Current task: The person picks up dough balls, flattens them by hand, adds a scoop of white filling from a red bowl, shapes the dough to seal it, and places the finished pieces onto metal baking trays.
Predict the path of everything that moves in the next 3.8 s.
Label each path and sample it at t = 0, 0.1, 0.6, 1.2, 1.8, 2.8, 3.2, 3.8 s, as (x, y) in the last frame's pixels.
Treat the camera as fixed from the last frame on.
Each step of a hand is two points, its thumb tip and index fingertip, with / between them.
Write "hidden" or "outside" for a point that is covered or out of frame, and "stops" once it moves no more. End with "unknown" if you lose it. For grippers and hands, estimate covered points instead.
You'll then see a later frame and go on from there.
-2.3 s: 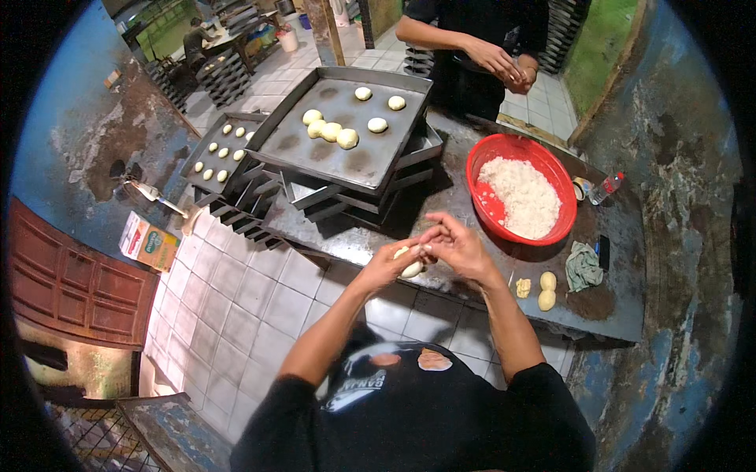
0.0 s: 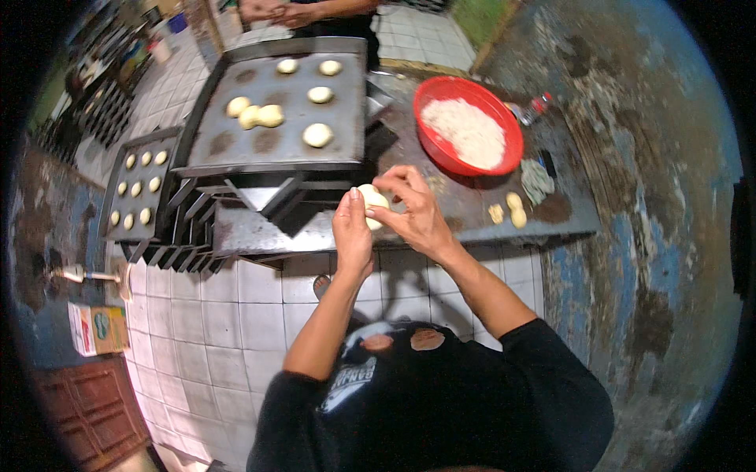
dough ball: (372, 205) (429, 237) (435, 231) (414, 154) (451, 149) (449, 243) (383, 210) (230, 149)
left hand: (359, 191)/(373, 192) (416, 209)/(425, 221) (436, 239)/(433, 227) (427, 168)/(415, 154) (456, 165)/(446, 149) (468, 238)/(463, 227) (381, 195)/(374, 171) (205, 148)/(194, 138)
right hand: (379, 206)/(381, 188) (425, 234)/(428, 219) (442, 228)/(439, 221) (427, 136)/(423, 135) (464, 168)/(455, 147) (469, 240)/(467, 218) (385, 206)/(382, 198) (226, 130)/(225, 144)

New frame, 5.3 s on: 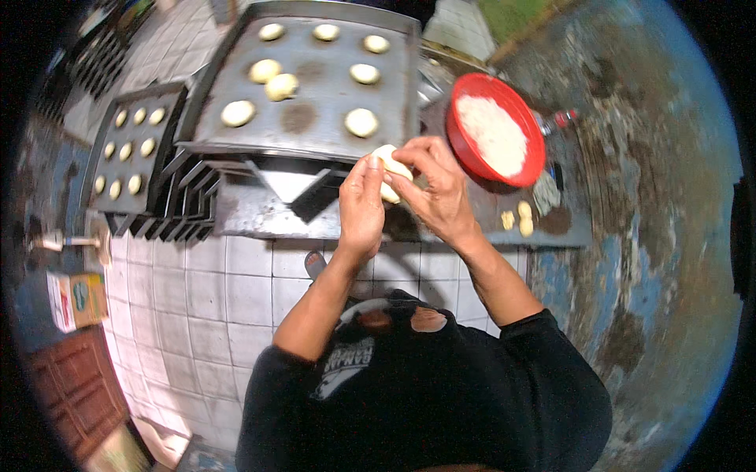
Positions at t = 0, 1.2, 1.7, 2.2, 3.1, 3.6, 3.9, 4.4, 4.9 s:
dough ball: (390, 172) (452, 164) (454, 150) (487, 173) (510, 223) (475, 218) (371, 164) (328, 139) (291, 120)
left hand: (375, 161)/(386, 157) (473, 172)/(463, 150) (472, 153)/(465, 135) (494, 179)/(491, 161) (543, 234)/(531, 212) (489, 207)/(484, 183) (382, 153)/(366, 130) (221, 202)/(206, 180) (217, 184)/(211, 166)
right hand: (397, 175)/(399, 156) (470, 171)/(468, 171) (486, 168)/(481, 169) (506, 185)/(504, 171) (539, 229)/(538, 209) (497, 235)/(494, 213) (379, 147)/(364, 159) (285, 128)/(277, 108) (272, 65)/(273, 91)

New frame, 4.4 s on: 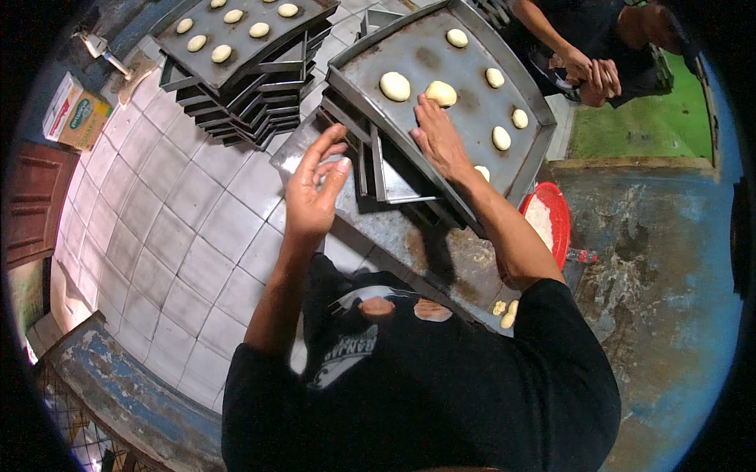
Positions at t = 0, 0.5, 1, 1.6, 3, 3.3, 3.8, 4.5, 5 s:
dough ball: (456, 177) (434, 134) stops
dough ball: (441, 93) (430, 87) (466, 210) (493, 304) (500, 225) (517, 246) (513, 300) (489, 320) (504, 308)
left hand: (341, 164)/(336, 130) (354, 146)/(355, 123) (460, 202)/(464, 189) (476, 298)/(472, 282) (507, 235)/(507, 220) (519, 255)/(519, 238) (518, 316)/(524, 299) (496, 327)/(507, 304) (529, 310)/(526, 299)
right hand: (414, 131)/(417, 108) (454, 77)/(427, 91) (474, 214)/(482, 196) (501, 306)/(507, 295) (493, 237)/(489, 235) (529, 254)/(533, 242) (524, 306)/(536, 294) (497, 330)/(512, 317) (514, 323)/(510, 305)

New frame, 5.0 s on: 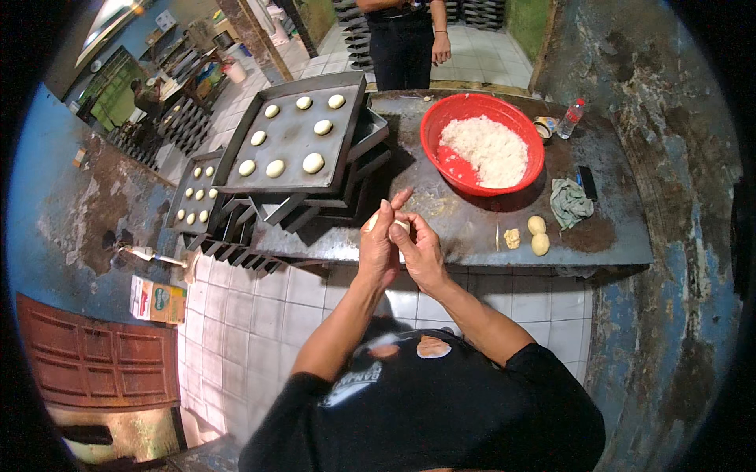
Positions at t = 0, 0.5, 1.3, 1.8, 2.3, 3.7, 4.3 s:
metal baking tray: (292, 135) (292, 135) (292, 135) (292, 135) (292, 135) (289, 140) (227, 177)
dough ball: (390, 224) (418, 197) (371, 189) (344, 185) hidden (193, 189) (193, 189)
left hand: (383, 203)/(407, 199) (368, 186)/(391, 184) (330, 195)/(354, 186) (270, 166)/(267, 147) (219, 193)/(214, 182) (229, 186)/(234, 184) (187, 242)/(185, 229)
right hand: (393, 227)/(394, 217) (350, 176)/(362, 174) (327, 199)/(331, 193) (270, 153)/(266, 157) (295, 132)/(303, 123) (346, 178)/(346, 183) (293, 194)/(301, 172)

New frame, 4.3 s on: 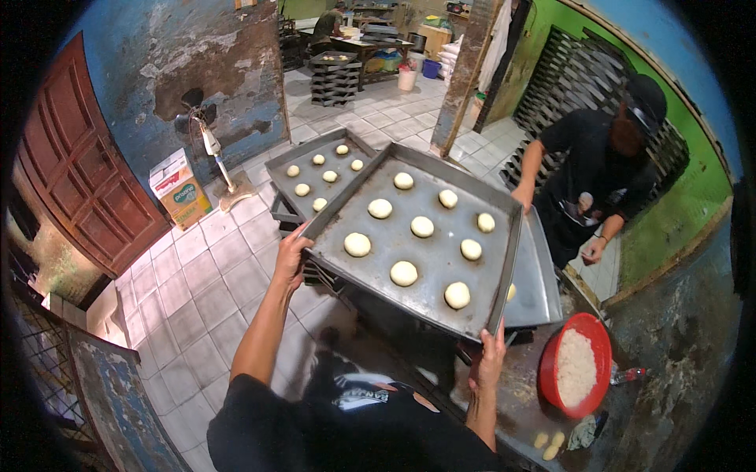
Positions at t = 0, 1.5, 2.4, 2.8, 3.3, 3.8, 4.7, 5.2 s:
metal baking tray: (419, 234) (332, 168) stops
dough ball: hidden (456, 288) (481, 457) (513, 412) (535, 366) (558, 376) (567, 421) (563, 436)
left hand: (311, 245)/(315, 223) (391, 243)/(400, 236) (471, 441)/(473, 435) (506, 422)/(522, 406) (530, 385)/(534, 363) (556, 385)/(558, 369) (574, 426)/(572, 424) (564, 434)/(570, 425)
right hand: (484, 334)/(497, 314) (457, 292)/(463, 297) (479, 456)/(493, 454) (556, 405)/(556, 403) (554, 375)/(549, 377) (563, 378)/(560, 374) (564, 428)/(578, 415) (564, 435)/(581, 418)

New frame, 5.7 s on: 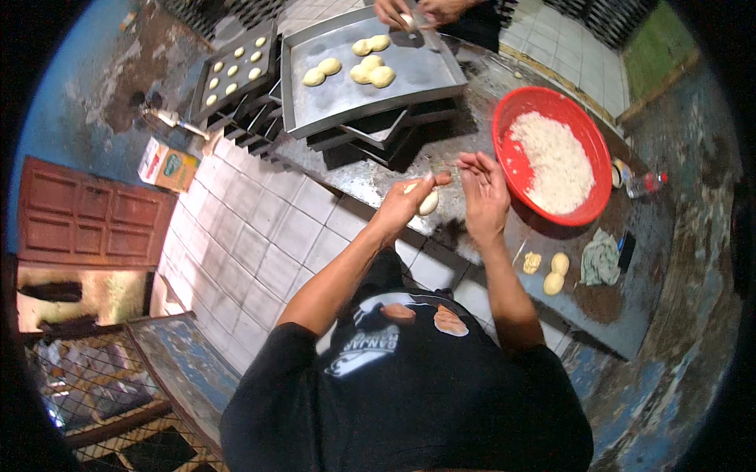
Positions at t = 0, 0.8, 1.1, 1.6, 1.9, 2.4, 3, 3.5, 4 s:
dough ball: (424, 198) (337, 124) (315, 108) (318, 103) stops
dough ball: (313, 77) (313, 77) (313, 77) (322, 99) (416, 178) (447, 238) (456, 163) (450, 147) (473, 158)
left hand: (434, 178)/(444, 180) (262, 139)/(253, 126) (257, 118)/(254, 110) (299, 106)/(304, 99) (400, 144)/(407, 159) (454, 242)/(463, 232) (468, 171)/(468, 150) (468, 153)/(465, 138) (489, 166)/(482, 143)
right hand: (462, 173)/(472, 153) (323, 117)/(313, 103) (314, 112)/(312, 106) (313, 102)/(308, 87) (411, 166)/(415, 155) (453, 236)/(456, 227) (533, 186)/(529, 185) (512, 178)/(509, 171) (520, 165)/(516, 163)

